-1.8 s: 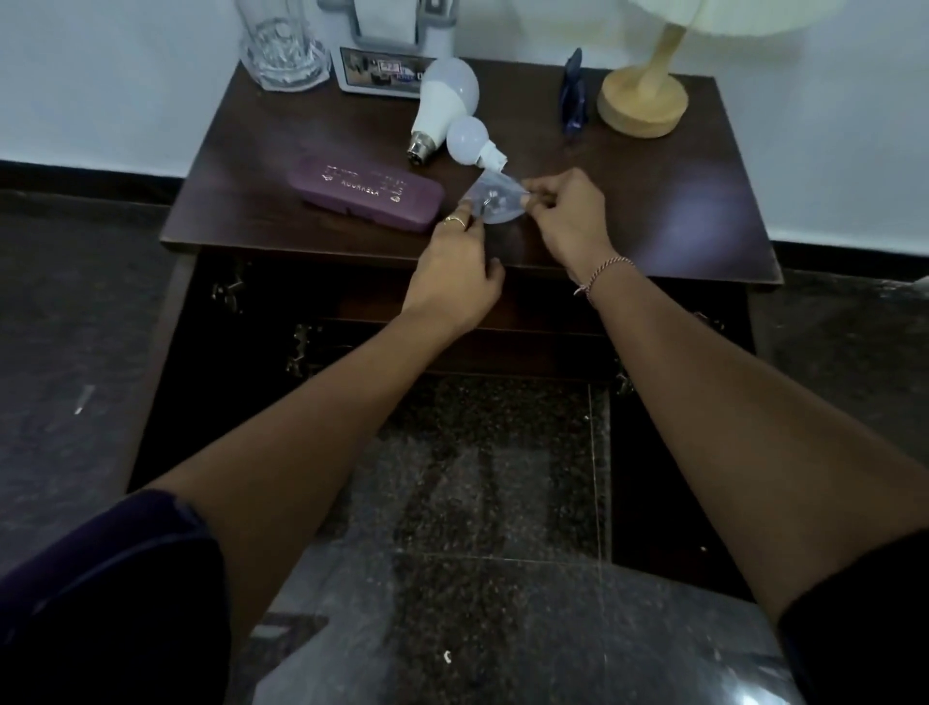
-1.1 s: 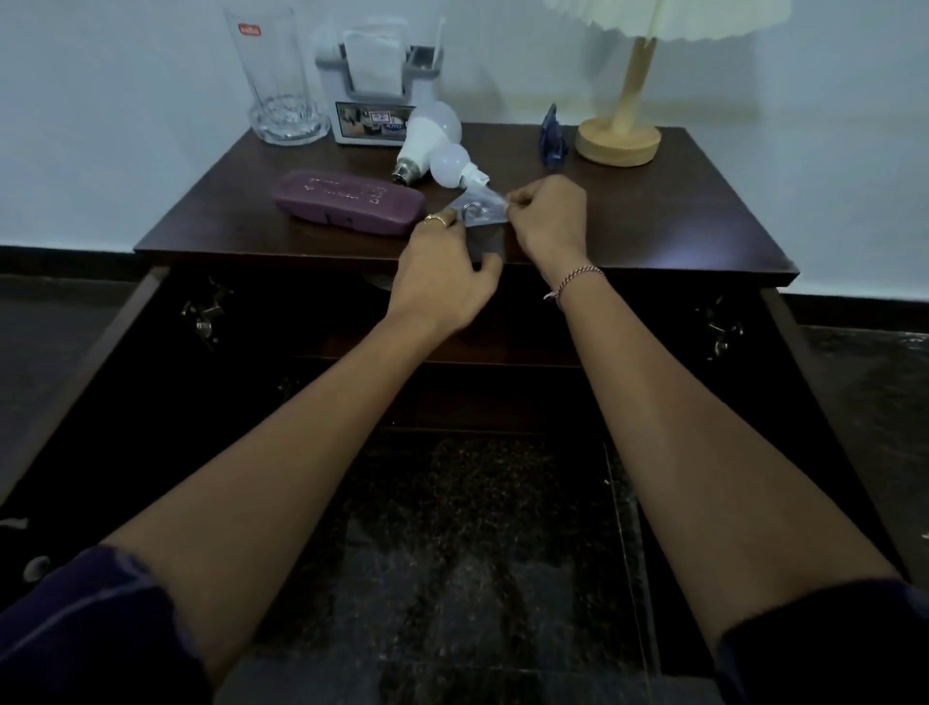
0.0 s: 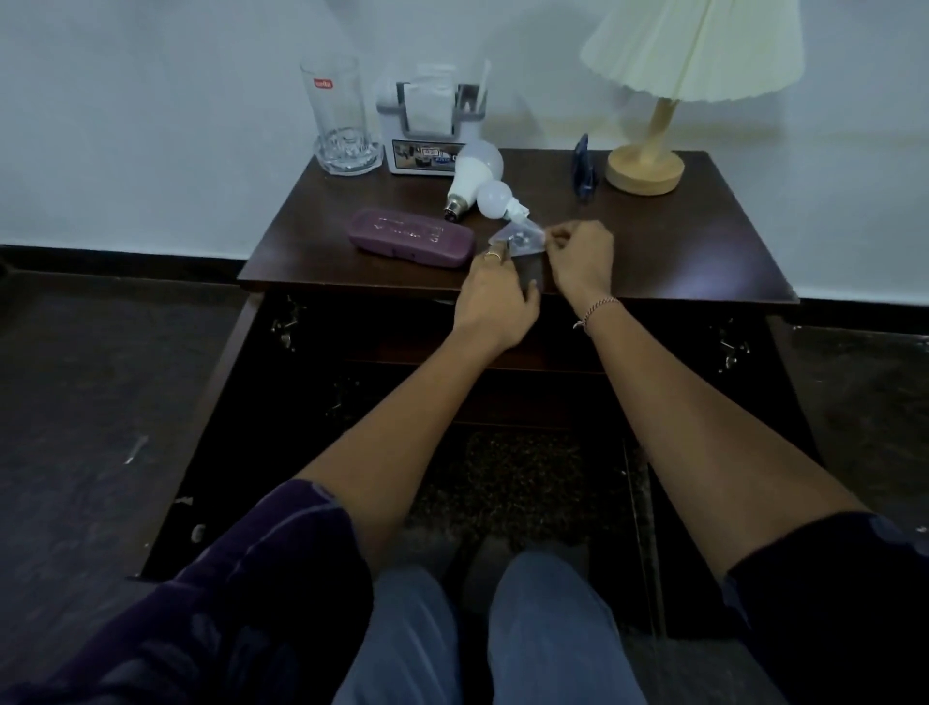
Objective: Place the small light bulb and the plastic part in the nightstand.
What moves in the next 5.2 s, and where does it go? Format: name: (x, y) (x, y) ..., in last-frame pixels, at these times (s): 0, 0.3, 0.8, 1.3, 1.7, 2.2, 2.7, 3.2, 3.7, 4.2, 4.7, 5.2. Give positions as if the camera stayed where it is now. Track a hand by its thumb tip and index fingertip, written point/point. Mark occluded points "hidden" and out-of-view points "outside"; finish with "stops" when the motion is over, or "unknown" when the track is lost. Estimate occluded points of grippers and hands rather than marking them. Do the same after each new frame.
clear plastic part: (520, 237) (519, 243) (519, 327) (504, 343) (502, 332) stops
small light bulb: (499, 202) (499, 202) (499, 202) (499, 202) (499, 202) (499, 202) (524, 209) (530, 218) (509, 275) (454, 365) (438, 339) (439, 322)
left hand: (532, 276)/(499, 246) (523, 284)/(499, 251) (492, 350)/(492, 332) (485, 359)/(496, 355) (480, 343)/(483, 334) (519, 298)/(532, 297) (507, 182)/(494, 182) (510, 185)/(501, 197) (500, 274)/(488, 251) (445, 361)/(434, 350) (426, 344)/(422, 337) (429, 332)/(427, 322)
right hand: (555, 236)/(551, 232) (556, 243)/(554, 238) (548, 333)/(544, 329) (523, 365)/(521, 356) (523, 346)/(526, 340) (548, 320)/(536, 317) (543, 203)/(543, 197) (543, 215)/(546, 206) (544, 291)/(553, 262) (485, 363)/(488, 346) (468, 348)/(470, 336) (467, 340)/(470, 325)

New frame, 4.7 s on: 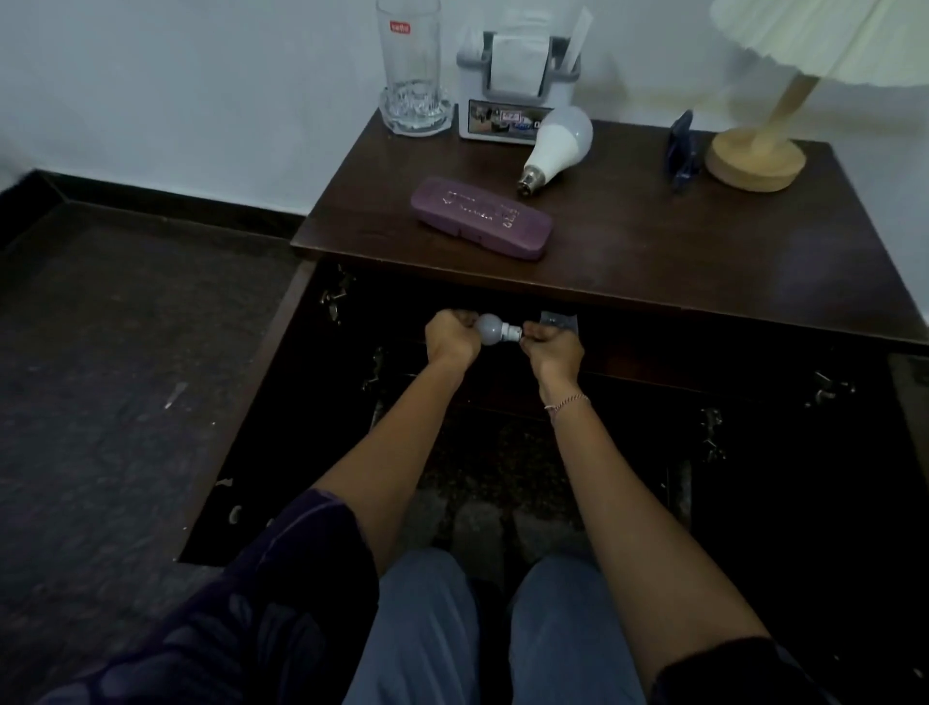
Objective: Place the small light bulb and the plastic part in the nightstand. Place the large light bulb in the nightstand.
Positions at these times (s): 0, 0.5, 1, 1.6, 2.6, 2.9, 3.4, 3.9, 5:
small light bulb: (495, 330) (499, 312) (517, 319) stops
large light bulb: (557, 147) (557, 147) (557, 147) (557, 147) (569, 131) (564, 137) (584, 131) (656, 141) (688, 391)
left hand: (478, 331)/(474, 322) (482, 318)/(481, 306) (487, 326)/(492, 311) (533, 304)/(549, 296) (587, 131)/(565, 141) (580, 143)/(557, 154) (572, 143)/(566, 147) (587, 172)/(568, 166) (603, 367)/(591, 343)
right hand: (522, 340)/(525, 327) (521, 330)/(526, 314) (530, 343)/(535, 318) (568, 319)/(569, 288) (610, 157)/(620, 129) (601, 129)/(615, 118) (618, 129)/(612, 124) (716, 137)/(706, 136) (702, 381)/(701, 382)

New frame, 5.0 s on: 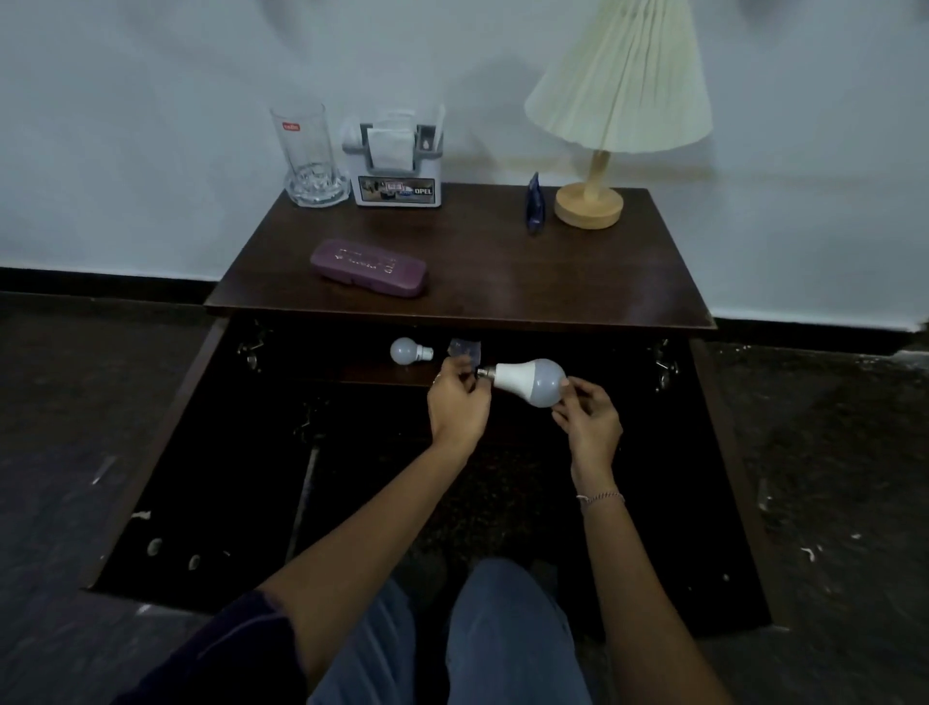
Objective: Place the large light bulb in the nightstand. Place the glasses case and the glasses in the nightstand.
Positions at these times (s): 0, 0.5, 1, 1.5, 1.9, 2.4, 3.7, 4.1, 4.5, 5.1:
large light bulb: (527, 381) (528, 360) (518, 343) (512, 345) (503, 355) stops
purple glasses case: (369, 267) (369, 267) (369, 267) (369, 267) (369, 267) (369, 267) (427, 267) (430, 266) (435, 265) (454, 258)
left hand: (481, 376)/(473, 359) (494, 373)/(488, 362) (494, 362)/(489, 350) (485, 362)/(482, 352) (474, 374)/(472, 357) (396, 359)/(400, 339) (424, 282)/(412, 248) (425, 281)/(416, 250) (426, 286)/(412, 245) (425, 285)/(394, 241)
right hand: (564, 379)/(567, 380) (555, 367)/(559, 360) (547, 350)/(554, 345) (544, 365)/(561, 353) (538, 382)/(557, 365) (468, 353)/(473, 344) (447, 284)/(450, 248) (447, 276)/(452, 247) (447, 272)/(456, 244) (501, 219)/(495, 228)

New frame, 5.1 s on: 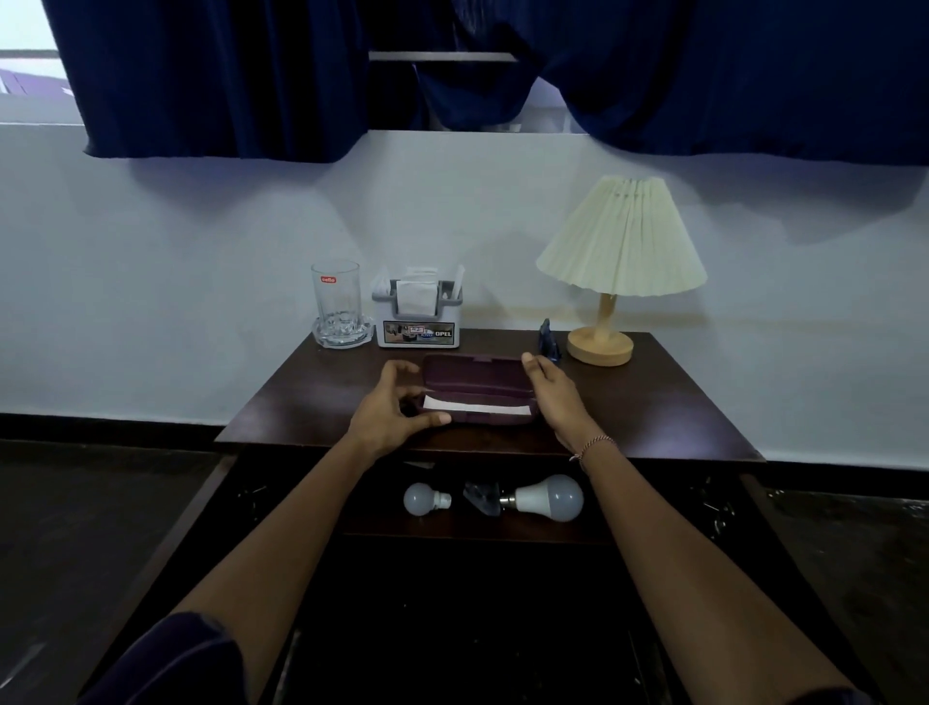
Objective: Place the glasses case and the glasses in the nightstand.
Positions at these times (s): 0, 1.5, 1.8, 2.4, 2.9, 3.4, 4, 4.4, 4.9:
dark blue glasses: (547, 340) (555, 338) (497, 366) (471, 396) (467, 398) (475, 400) stops
right hand: (524, 354)/(516, 364) (577, 371)/(588, 341) (537, 385)/(532, 377) (519, 395)/(508, 386) (511, 401)/(501, 390) (495, 407)/(504, 378) (499, 418)/(553, 336) (504, 425)/(529, 348) (502, 413)/(531, 349)

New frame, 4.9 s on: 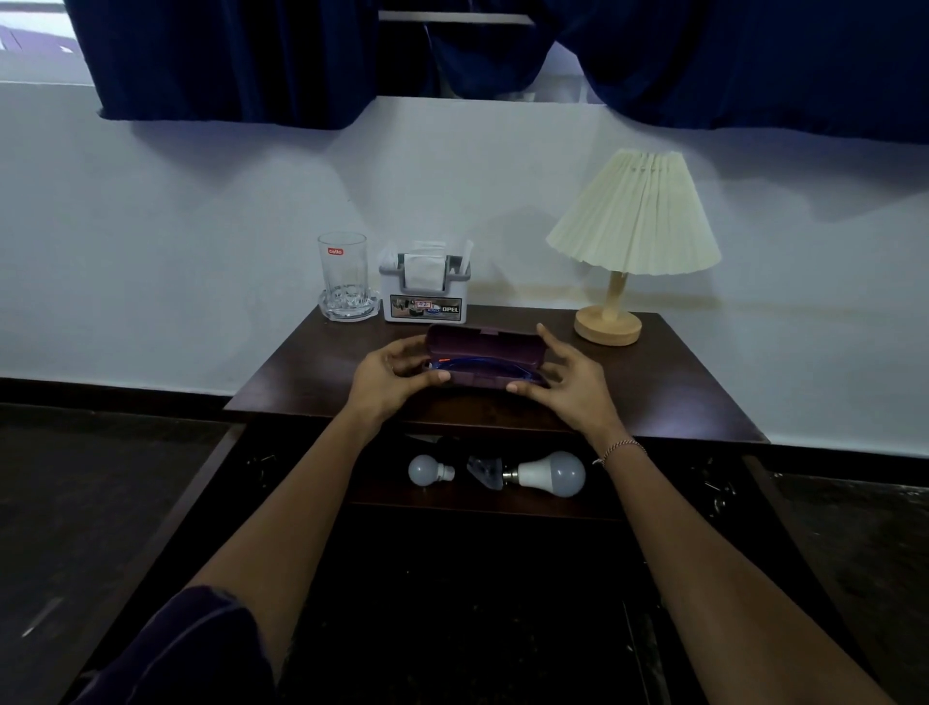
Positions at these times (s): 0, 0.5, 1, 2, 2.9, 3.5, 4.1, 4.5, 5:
purple glasses case: (483, 359) (476, 368) (473, 369) (475, 366) (474, 368) (474, 367) (466, 391) (439, 492) (449, 508)
left hand: (447, 379)/(436, 341) (438, 380)/(429, 345) (436, 380)/(429, 343) (436, 369)/(428, 343) (434, 370)/(428, 348) (436, 369)/(428, 346) (422, 403)/(410, 372) (392, 505)/(380, 461) (418, 522)/(403, 490)
right hand: (508, 389)/(539, 326) (507, 388)/(518, 349) (515, 371)/(518, 354) (509, 390)/(513, 352) (509, 389)/(512, 355) (509, 387)/(514, 354) (506, 413)/(516, 378) (479, 520)/(491, 487) (483, 529)/(484, 501)

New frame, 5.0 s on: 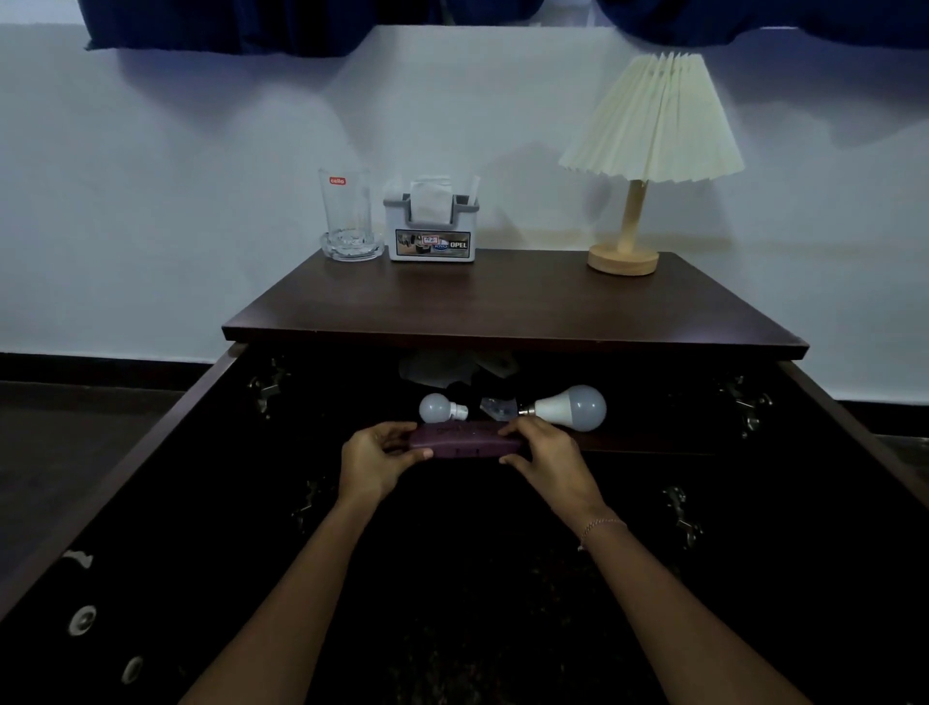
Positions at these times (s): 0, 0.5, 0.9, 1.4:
purple glasses case: (464, 440) (464, 421) (462, 409) (461, 404)
left hand: (432, 456)/(415, 426) (432, 438)/(416, 410) (429, 422)/(417, 395) (440, 418)/(429, 377)
right hand: (502, 459)/(501, 431) (505, 436)/(500, 411) (505, 424)/(496, 404) (501, 427)/(484, 383)

